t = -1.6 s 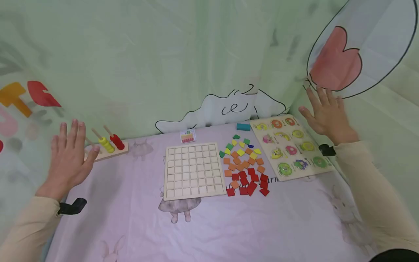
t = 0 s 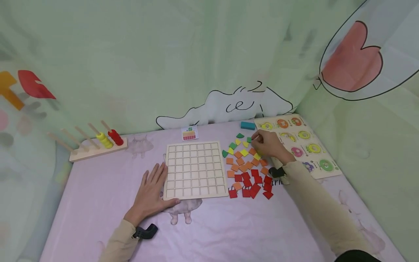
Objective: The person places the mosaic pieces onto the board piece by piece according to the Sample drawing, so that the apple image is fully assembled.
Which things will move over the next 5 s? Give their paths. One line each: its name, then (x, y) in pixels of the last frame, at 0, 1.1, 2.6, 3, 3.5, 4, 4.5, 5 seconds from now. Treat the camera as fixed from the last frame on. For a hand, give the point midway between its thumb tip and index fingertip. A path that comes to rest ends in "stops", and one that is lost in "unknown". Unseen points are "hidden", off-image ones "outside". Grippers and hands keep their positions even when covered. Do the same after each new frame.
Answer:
green rounded mosaic piece: (240, 135) (240, 135) (240, 135) (240, 136) (240, 137) (238, 134) (212, 135) (193, 144)
right hand: (261, 140) (197, 148) (196, 153) (231, 134) (249, 137) (246, 131) (222, 134) (203, 142)

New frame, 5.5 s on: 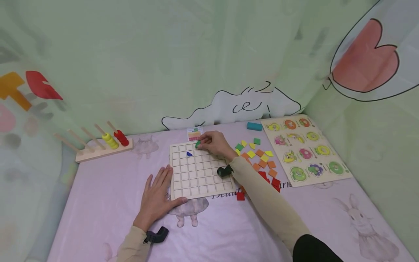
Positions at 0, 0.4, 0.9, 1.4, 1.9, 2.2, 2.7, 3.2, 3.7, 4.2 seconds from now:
right hand: (208, 143) (207, 143) (207, 142) (208, 141) (207, 143) (207, 144) (207, 145) (207, 144) (224, 136) (249, 148)

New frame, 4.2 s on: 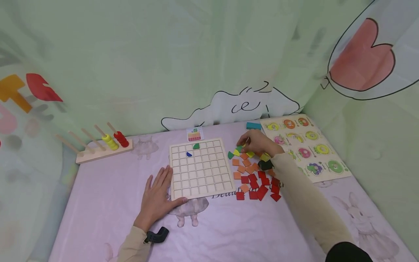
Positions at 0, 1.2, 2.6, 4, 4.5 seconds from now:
green square mosaic piece: (239, 148) (206, 143) (203, 145) stops
right hand: (248, 148) (216, 141) (220, 140) (239, 159) (244, 158)

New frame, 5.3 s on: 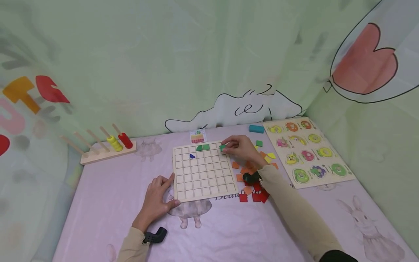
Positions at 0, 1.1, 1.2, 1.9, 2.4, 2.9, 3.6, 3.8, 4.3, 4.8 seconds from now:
green rounded mosaic piece: (223, 148) (207, 152) stops
green square mosaic piece: (259, 143) (259, 143) (259, 143) (259, 143) (259, 143) (260, 140) (229, 139) (216, 142) (199, 153) (199, 154)
right hand: (232, 148) (218, 151) (218, 151) (226, 146) (265, 142) (266, 140) (238, 139) (226, 143) (209, 154) (209, 154)

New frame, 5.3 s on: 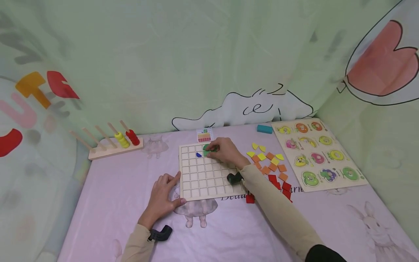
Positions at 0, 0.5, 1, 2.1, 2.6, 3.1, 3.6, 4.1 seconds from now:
yellow mosaic piece: (255, 146) (254, 145) (254, 145) (192, 158) (185, 162) stops
right hand: (217, 153) (253, 141) (263, 146) (203, 159) (195, 162) (195, 163) (232, 149) (270, 156)

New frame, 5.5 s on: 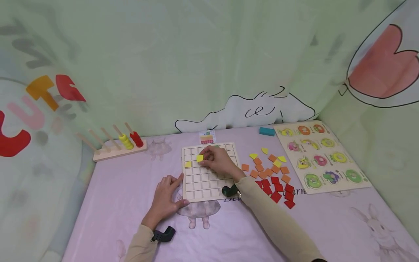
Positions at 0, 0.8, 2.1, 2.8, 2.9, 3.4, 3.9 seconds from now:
yellow mosaic piece: (253, 156) (253, 156) (253, 156) (226, 155) (219, 156) (203, 162) (202, 163)
right hand: (211, 160) (206, 163) (261, 157) (235, 155) (228, 158) (212, 163) (214, 164)

